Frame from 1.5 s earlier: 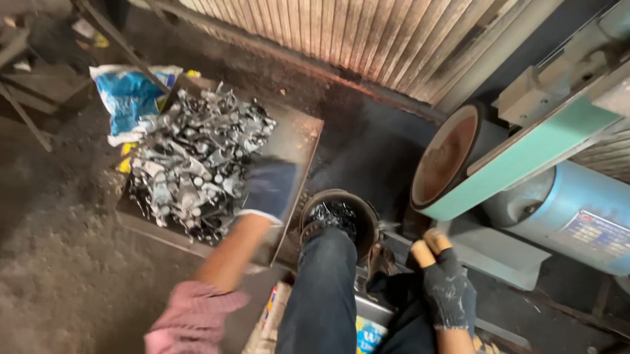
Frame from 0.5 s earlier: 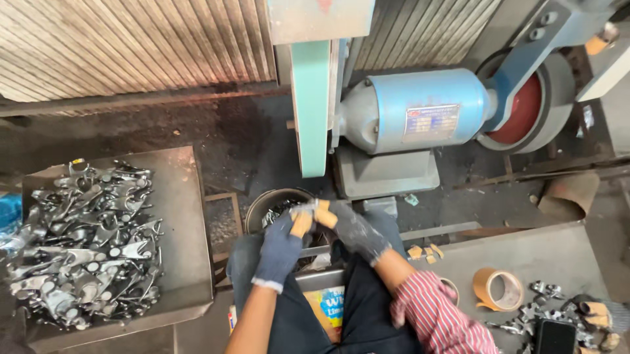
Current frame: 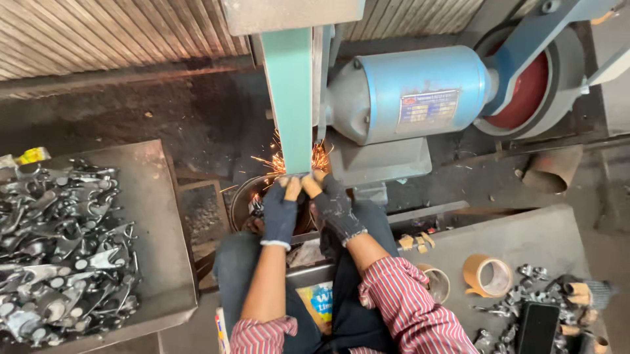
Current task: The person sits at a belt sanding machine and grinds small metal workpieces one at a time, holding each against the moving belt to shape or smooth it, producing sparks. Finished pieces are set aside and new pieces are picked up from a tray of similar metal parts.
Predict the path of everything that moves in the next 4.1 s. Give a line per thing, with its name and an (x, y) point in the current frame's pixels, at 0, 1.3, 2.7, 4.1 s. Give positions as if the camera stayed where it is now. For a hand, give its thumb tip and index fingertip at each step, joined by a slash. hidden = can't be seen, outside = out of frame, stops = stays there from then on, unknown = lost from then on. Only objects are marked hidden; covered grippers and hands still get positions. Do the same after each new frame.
right hand: (312, 179)/(310, 177) (292, 179)/(292, 181) (310, 173)/(304, 172) (292, 207)/(291, 180)

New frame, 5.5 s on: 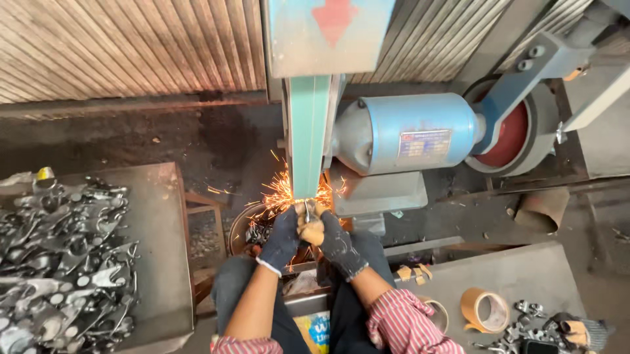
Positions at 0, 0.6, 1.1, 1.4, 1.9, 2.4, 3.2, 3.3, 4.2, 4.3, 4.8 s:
forked metal workpiece: (308, 210) (309, 215) (300, 204) (318, 200) (330, 195) hidden hidden hidden hidden hidden hidden
forked metal workpiece: hidden hidden hidden hidden hidden hidden (302, 207) (301, 198) (315, 197) (322, 196) (315, 208)
left hand: (304, 198)/(313, 197) (312, 220)/(316, 212) (301, 218)/(297, 209) (320, 208)/(316, 208) (335, 210)/(333, 207) (132, 247)/(135, 246) (304, 217)/(300, 208) (305, 205)/(299, 204) (312, 198)/(309, 196) (319, 196)/(316, 195) (311, 226)/(310, 215)
right hand: (300, 222)/(298, 202) (302, 224)/(296, 215) (310, 212)/(309, 209) (326, 204)/(320, 206) (326, 201)/(332, 185) (275, 273)/(272, 249) (308, 206)/(292, 210) (303, 191)/(289, 198) (318, 195)/(312, 193) (330, 197)/(323, 196) (316, 217)/(320, 202)

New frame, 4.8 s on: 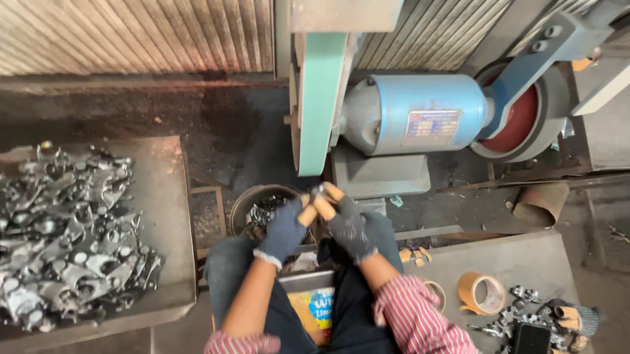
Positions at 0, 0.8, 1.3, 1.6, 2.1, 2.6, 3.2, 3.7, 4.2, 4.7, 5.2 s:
forked metal workpiece: (317, 193) (306, 184) (312, 183) (312, 182) (321, 181) (320, 206) (309, 196) (308, 193) (308, 189) stops
left hand: (313, 210)/(313, 201) (308, 189)/(298, 186) (305, 192)/(310, 184) (304, 183)/(305, 181) (323, 183)/(319, 185) (321, 224)/(315, 202) (305, 197)/(312, 190) unknown
right hand: (318, 202)/(322, 187) (318, 182)/(307, 181) (309, 185)/(307, 188) (316, 186)/(312, 187) (332, 184)/(325, 185) (320, 220)/(324, 209) (302, 207)/(298, 187) unknown

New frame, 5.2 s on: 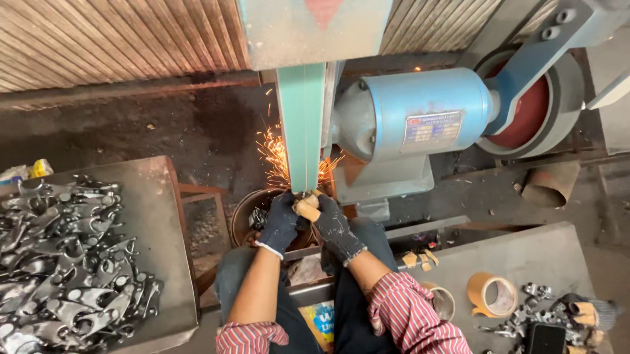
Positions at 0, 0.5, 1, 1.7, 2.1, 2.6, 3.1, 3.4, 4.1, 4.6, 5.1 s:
forked metal workpiece: (303, 200) (310, 201) (325, 189) (296, 226) hidden hidden hidden hidden hidden hidden hidden
forked metal workpiece: hidden hidden hidden hidden (178, 248) (303, 237) (291, 204) (321, 188) (318, 206) (307, 191) (303, 193)
left hand: (307, 204)/(311, 194) (309, 215)/(304, 201) (324, 201)/(315, 190) (107, 250)/(100, 242) (173, 261)/(158, 259) (304, 247)/(299, 239) (295, 207)/(296, 199) (316, 191)/(313, 186) (317, 224)/(315, 209) (306, 198)/(303, 189) (309, 199)/(298, 199)
right hand: (295, 212)/(295, 210) (314, 205)/(309, 203) (330, 183)/(324, 187) (308, 226)/(306, 214) (273, 275)/(268, 246) (309, 235)/(299, 240) (302, 199)/(296, 201) (324, 187)/(317, 185) (327, 210)/(332, 191) (307, 195)/(310, 193) (315, 191)/(299, 191)

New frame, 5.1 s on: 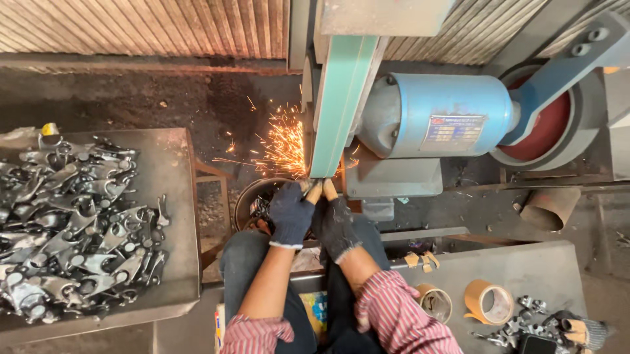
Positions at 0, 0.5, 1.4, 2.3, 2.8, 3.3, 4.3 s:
forked metal workpiece: (315, 183) (315, 183) (337, 180) (318, 189) (299, 218) (325, 234) (324, 209)
left hand: (320, 189)/(309, 189) (311, 187)/(313, 181) (335, 183)/(332, 183) (324, 193)/(328, 187) (313, 194)/(313, 185) (333, 259)/(329, 224) (326, 214)/(329, 199)
right hand: (329, 181)/(312, 180) (316, 184)/(314, 186) (345, 184)/(337, 181) (313, 195)/(308, 187) (310, 237)/(312, 203) (340, 255)/(342, 239) (320, 226)/(321, 189)

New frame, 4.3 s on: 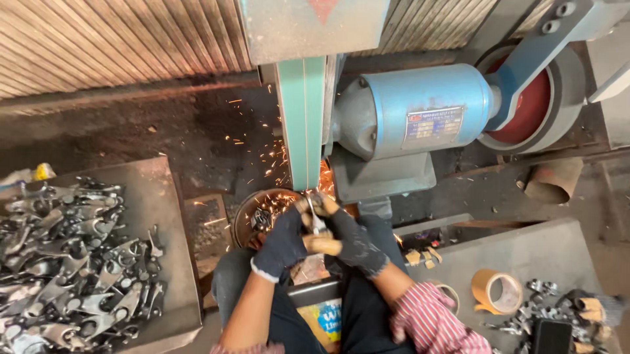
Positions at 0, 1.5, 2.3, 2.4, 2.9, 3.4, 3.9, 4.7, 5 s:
forked metal workpiece: (316, 218) (267, 227) hidden hidden hidden hidden hidden hidden hidden
forked metal workpiece: (155, 244) hidden (302, 216) (306, 195) (317, 188) (321, 186) (318, 209) (302, 193) (316, 192)
left hand: (319, 223)/(321, 207) (161, 221)/(141, 213) (303, 222)/(299, 218) (305, 206)/(300, 202) (311, 190)/(311, 186) (320, 187)/(316, 181) (321, 223)/(319, 213) (308, 195)/(297, 197) (310, 200)/(320, 200)
right hand: (314, 236)/(311, 198) (296, 249)/(294, 233) (313, 222)/(300, 222) (313, 191)/(298, 197) (322, 191)/(324, 187) (328, 184)/(326, 180) (321, 215)/(328, 192) (317, 185)/(304, 184) (317, 197)/(320, 191)

